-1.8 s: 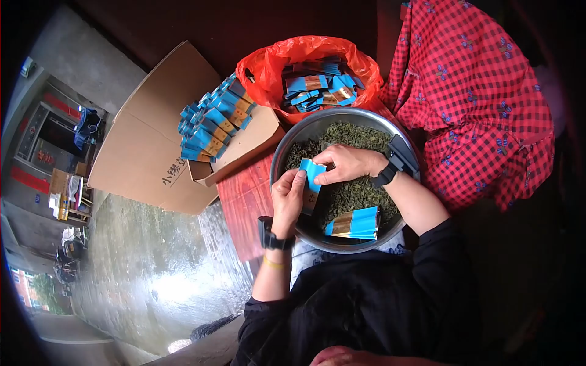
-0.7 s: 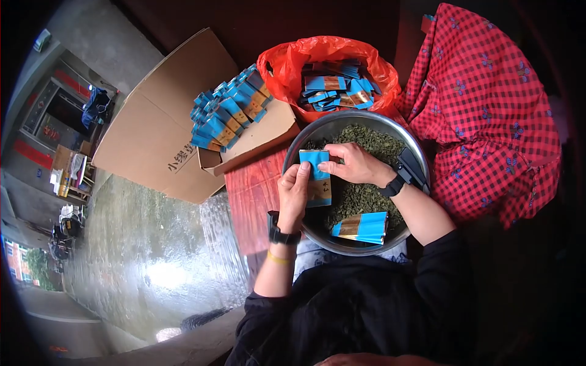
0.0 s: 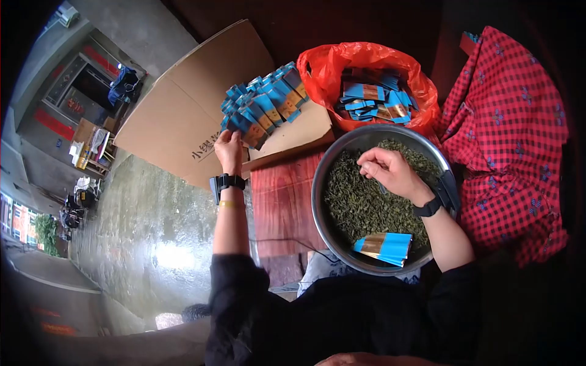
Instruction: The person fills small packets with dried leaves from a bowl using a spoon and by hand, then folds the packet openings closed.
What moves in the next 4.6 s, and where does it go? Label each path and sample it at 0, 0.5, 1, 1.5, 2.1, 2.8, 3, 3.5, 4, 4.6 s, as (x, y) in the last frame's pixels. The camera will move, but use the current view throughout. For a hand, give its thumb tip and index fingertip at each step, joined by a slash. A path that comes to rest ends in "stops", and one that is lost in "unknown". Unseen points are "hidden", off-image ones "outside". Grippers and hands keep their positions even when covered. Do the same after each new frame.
blue and gold tea packet: hidden hidden hidden (390, 248) (386, 237) (357, 195) (358, 196) (365, 200) stops
clear plastic spoon: (382, 187) (378, 176) (374, 166) hidden hidden hidden hidden hidden hidden hidden
left hand: (237, 130)/(238, 134) (234, 138)/(228, 137) (296, 151)/(298, 143) (386, 262)/(399, 234) (388, 235)/(382, 239) (348, 183)/(354, 187) (351, 184)/(357, 188) (357, 190)/(360, 192) (376, 209)/(363, 174) (372, 205)/(360, 177)
right hand: (365, 165)/(360, 164) (364, 169)/(362, 168) (373, 188)/(375, 181) (379, 185)/(380, 181) (380, 184)/(377, 179) (368, 163)/(367, 167) (368, 170)/(370, 179) (371, 183)/(369, 186) stops

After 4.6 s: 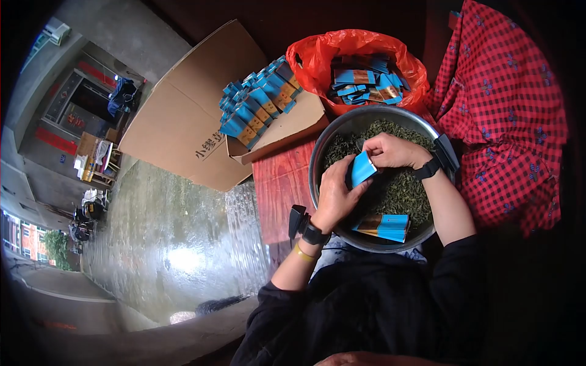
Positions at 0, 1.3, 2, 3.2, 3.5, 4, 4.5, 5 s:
blue and gold tea packet: (361, 173) (349, 167) (344, 166) (346, 166) stops
clear plastic spoon: hidden (363, 150) (364, 143) (374, 129) (375, 132) (378, 130) (378, 134) (373, 141)
left hand: (368, 181)/(353, 156) (359, 172)/(341, 153) (355, 169)/(340, 153) (360, 171)/(342, 153) stops
right hand: (366, 164)/(367, 165) (374, 154)/(374, 150) (364, 138)/(367, 136) (377, 109)/(375, 124) (377, 111)/(374, 127) (381, 107)/(379, 123) (379, 111)/(379, 127) (370, 120)/(373, 134)

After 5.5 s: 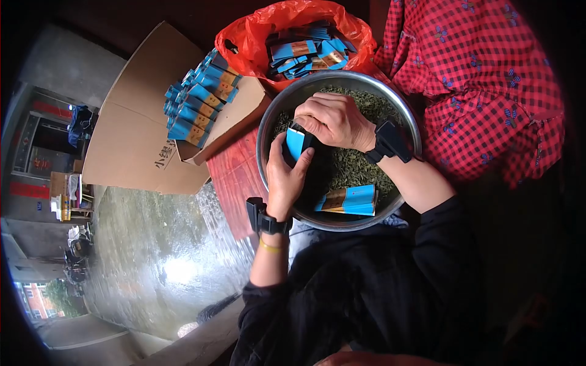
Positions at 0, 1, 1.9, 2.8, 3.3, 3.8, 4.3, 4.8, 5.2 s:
clear plastic spoon: (299, 125) (307, 120) (309, 130) (309, 118) (295, 128) (312, 135) (308, 122) (302, 115) (299, 118)
right hand: (298, 119)/(304, 115) (305, 102)/(314, 100) (302, 109)/(310, 118) (307, 94)/(312, 103) (300, 125)/(305, 121) (306, 116)/(316, 117) (305, 103)/(312, 112) (308, 90)/(311, 97) (304, 107)/(308, 104)

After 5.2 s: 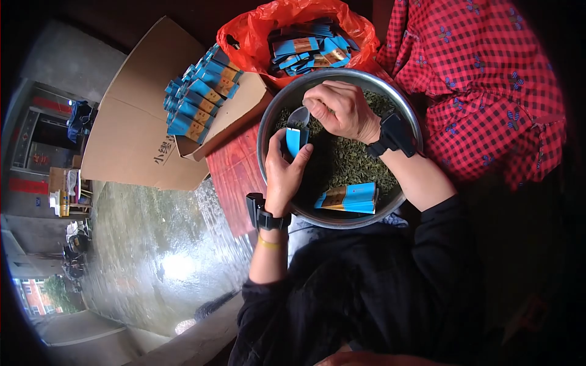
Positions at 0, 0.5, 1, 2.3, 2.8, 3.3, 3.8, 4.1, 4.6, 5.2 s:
blue and gold tea packet: (295, 145) (295, 145) (294, 145) (292, 137) (289, 138) (291, 139) (291, 139) (298, 135) (315, 147) (183, 114)
clear plastic spoon: (301, 114) (306, 103) (327, 121) (327, 121) (327, 121) (327, 121) (327, 121) (323, 121) (318, 121) (311, 121)
left hand: (310, 146)/(288, 131) (309, 145)/(288, 132) (308, 146)/(289, 130) (287, 137)/(297, 139) (289, 134)/(298, 133) (289, 134)/(300, 134) (289, 134)/(299, 133) (293, 135)/(302, 136) (298, 143)/(304, 144) (173, 118)/(172, 114)
right hand: (307, 103)/(311, 100) (316, 83)/(318, 86) (296, 138)/(302, 129) (356, 128)/(328, 152) (426, 295)/(394, 294) (386, 291)/(364, 290) (383, 300)/(368, 299) (287, 109)/(272, 87) (283, 130)/(300, 123) (291, 119)/(301, 122)

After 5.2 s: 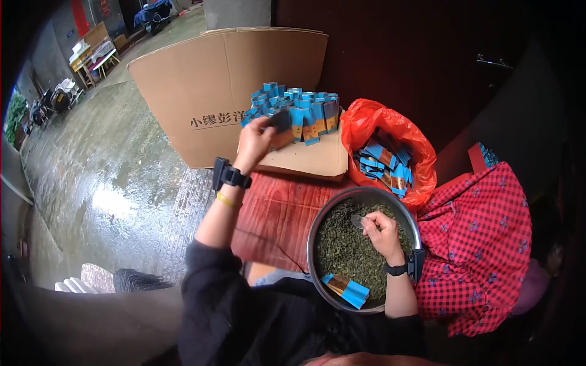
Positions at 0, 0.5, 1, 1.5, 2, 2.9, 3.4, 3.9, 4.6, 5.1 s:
blue and gold tea packet: (278, 129) (255, 141) stops
blue and gold tea packet: hidden hidden hidden (357, 295) (365, 231) (355, 218) (354, 220) (355, 221) (366, 221) (365, 219)
clear plastic spoon: (361, 222) (361, 223) hidden hidden hidden hidden (375, 201) (378, 201) (369, 211) (375, 205)
left hand: (273, 126)/(272, 120) (250, 138)/(239, 125) (350, 245)/(352, 239) (352, 298)/(352, 288) (364, 226)/(362, 224) (353, 212)/(350, 215) (352, 214)/(346, 216) (353, 214)/(348, 217) (360, 236)/(362, 201) (361, 231)/(364, 205)
right hand: (364, 220)/(365, 224) (363, 217)/(364, 221) (357, 235)/(358, 225) (363, 238)/(360, 229) (365, 229)/(366, 223) (374, 211)/(373, 208) (408, 195)/(398, 197) (410, 197)/(401, 199) (384, 206)/(382, 209) (377, 218)/(384, 215)

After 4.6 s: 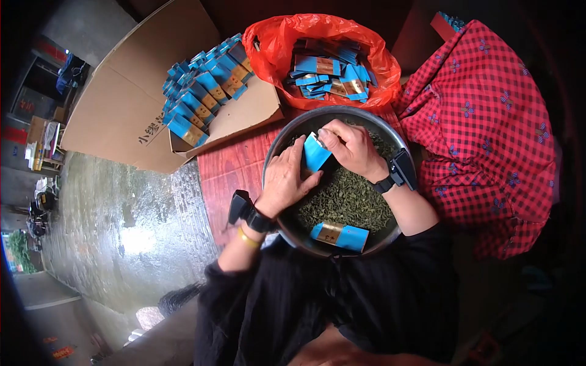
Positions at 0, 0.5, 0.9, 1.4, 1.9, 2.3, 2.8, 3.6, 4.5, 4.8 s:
blue and gold tea packet: (313, 157) (309, 157) (307, 155) (303, 152) stops
clear plastic spoon: (320, 140) (328, 129) (333, 121) (322, 145) (346, 121) (322, 138) (329, 138) (333, 127) (342, 128) (344, 129)
left hand: (320, 175)/(302, 135) (316, 170)/(306, 138) (314, 167)/(301, 139) (312, 162)/(299, 135) (314, 165)/(299, 136) stops
right hand: (323, 133)/(326, 135) (317, 152)/(326, 145) (351, 103)/(349, 105) (322, 130)/(327, 132) (354, 97)/(350, 111) (327, 134)/(331, 130) (330, 126)/(336, 124) (351, 106)/(346, 113) (326, 140)/(328, 142) (345, 106)/(345, 119)

